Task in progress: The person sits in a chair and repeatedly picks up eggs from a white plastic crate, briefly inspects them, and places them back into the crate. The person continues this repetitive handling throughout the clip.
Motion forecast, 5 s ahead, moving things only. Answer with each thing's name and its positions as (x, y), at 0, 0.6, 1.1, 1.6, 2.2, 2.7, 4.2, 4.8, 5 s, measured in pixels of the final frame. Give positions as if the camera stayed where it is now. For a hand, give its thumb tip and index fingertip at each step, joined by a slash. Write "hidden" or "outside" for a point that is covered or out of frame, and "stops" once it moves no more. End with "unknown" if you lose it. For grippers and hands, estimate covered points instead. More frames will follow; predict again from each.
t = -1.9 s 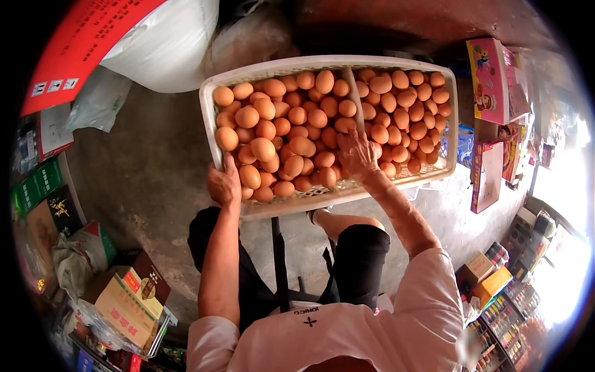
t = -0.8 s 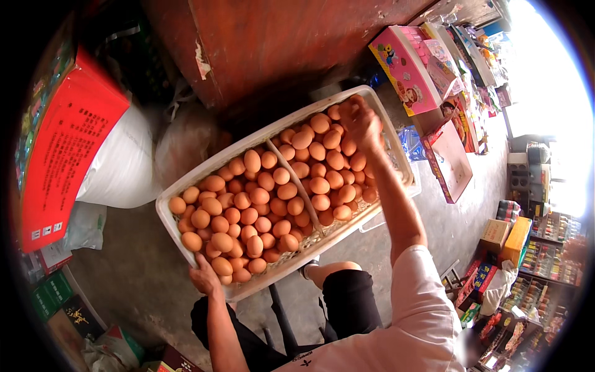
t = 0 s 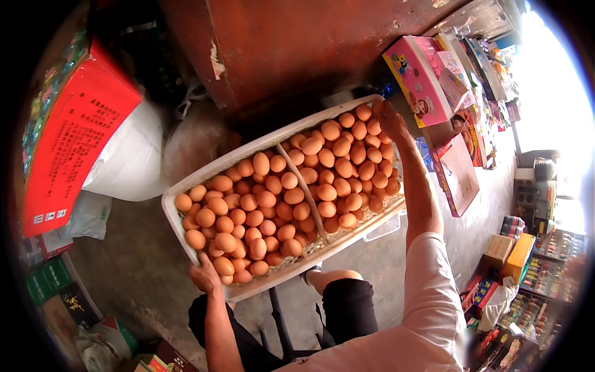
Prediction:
brown egg: hidden hidden hidden (291, 265) (287, 235) (303, 212) (399, 171) stops
left hand: (200, 250)/(198, 257) (201, 242)/(201, 250) (221, 254)/(204, 243) (214, 280)/(212, 259) (197, 252)/(207, 251) (201, 250)/(201, 252) (198, 252)/(197, 260) (203, 246)/(201, 255) (201, 252)/(199, 259)
right hand: (379, 111)/(386, 98) (349, 200)/(348, 187) (353, 291)/(359, 279) (338, 304)/(341, 296) (289, 243)/(292, 233) (303, 211)/(303, 205) (389, 165)/(396, 162) (378, 182)/(374, 179) (277, 201)/(273, 197)

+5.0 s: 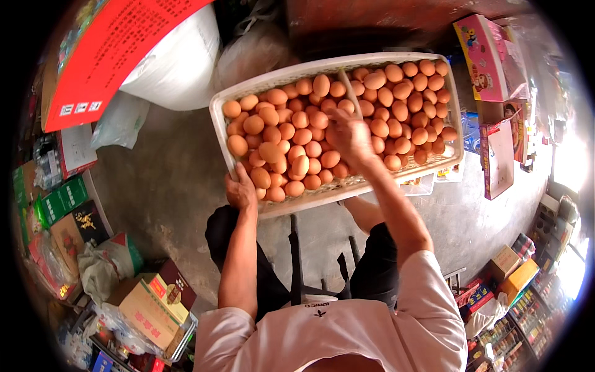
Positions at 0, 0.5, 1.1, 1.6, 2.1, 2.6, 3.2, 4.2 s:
brown egg: (319, 120) (333, 112) (450, 119) (454, 123) hidden hidden hidden hidden
brown egg: (346, 107) (346, 107) (346, 107) (346, 107) (347, 107) (342, 98) (452, 93) (447, 98)
right hand: (333, 123)/(330, 118) (326, 132)/(329, 114) (443, 120)/(454, 111) (428, 159)/(428, 155) (342, 118)/(343, 112) (340, 109)/(342, 102) (453, 86)/(459, 90) (448, 98)/(457, 94)

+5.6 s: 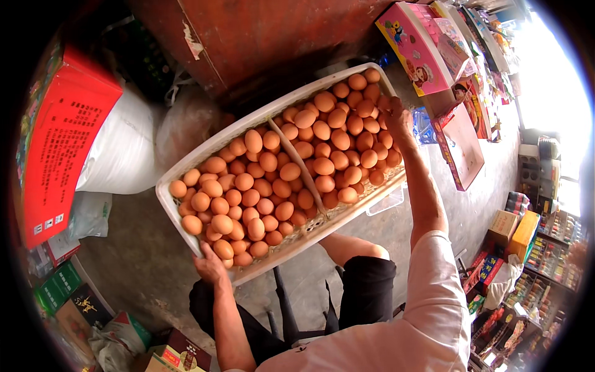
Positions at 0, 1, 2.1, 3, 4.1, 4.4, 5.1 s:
brown egg: (222, 224) (222, 224) (222, 224) (220, 223) (309, 103) (302, 105) (302, 105)
brown egg: (200, 201) (200, 201) (200, 201) (200, 201) (200, 201) (200, 201) (210, 194)
left hand: (202, 240)/(197, 248) (207, 233)/(209, 235) (203, 237)/(204, 243) (207, 237)/(208, 241) (207, 238)/(206, 243) (208, 238)/(210, 244) (208, 237)/(210, 239)
right hand: (384, 108)/(391, 100) (274, 193)/(274, 189) (275, 166)/(281, 146) (224, 221)/(212, 207) (316, 111)/(320, 97) (300, 125)/(300, 112) (205, 212)/(207, 188)

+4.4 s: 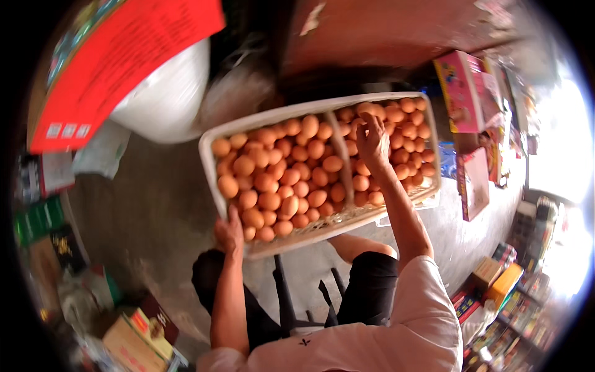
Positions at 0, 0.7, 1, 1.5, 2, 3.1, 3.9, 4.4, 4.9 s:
brown egg: (244, 166) (247, 163) (279, 144) (360, 112) (364, 114) (350, 116) stops
right hand: (360, 127)/(363, 116) (243, 177)/(251, 155) (276, 159)/(282, 135) (337, 119)/(353, 105) (357, 128)/(354, 106) (393, 103)/(402, 103) (406, 107)/(408, 105) (405, 113)/(412, 110) (261, 188)/(260, 183)

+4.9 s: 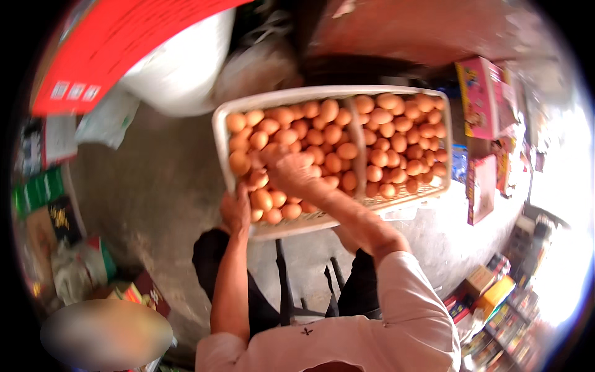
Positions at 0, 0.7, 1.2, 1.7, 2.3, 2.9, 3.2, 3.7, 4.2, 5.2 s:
brown egg: (271, 154) (412, 99) (411, 102) hidden hidden hidden hidden hidden hidden hidden
brown egg: hidden (280, 182) (280, 182) (280, 182) (283, 180) (407, 111) stops
brown egg: hidden hidden hidden hidden hidden (280, 182) (280, 182) (280, 177) (364, 145) (383, 132)
right hand: (271, 169)/(270, 164) (405, 97)/(416, 90) (406, 103)/(416, 95) (373, 144)/(372, 132) (305, 189)/(309, 174) (406, 123)/(414, 109) (352, 167)/(353, 156) (283, 190)/(275, 174) (360, 153)/(368, 136) (264, 214)/(258, 203)

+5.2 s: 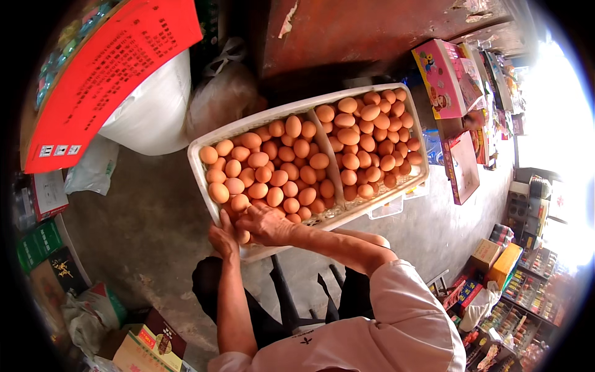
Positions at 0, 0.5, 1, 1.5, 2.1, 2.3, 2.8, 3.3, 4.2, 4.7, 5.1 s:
brown egg: (244, 221) (341, 102) (342, 107) stops
brown egg: (240, 203) (240, 203) (242, 200) (304, 176) (334, 140) (332, 138) (330, 128) stops
brown egg: hidden hidden hidden hidden hidden hidden hidden (261, 217) (258, 178) (335, 130) (375, 135)
right hand: (251, 235)/(243, 226) (342, 111)/(338, 93) (247, 215)/(239, 198) (299, 183)/(298, 173) (325, 145)/(339, 130) (325, 142)/(340, 127) (329, 138)/(336, 124) (263, 214)/(259, 212) (253, 187)/(257, 180) (340, 140)/(341, 131) (374, 142)/(384, 133)

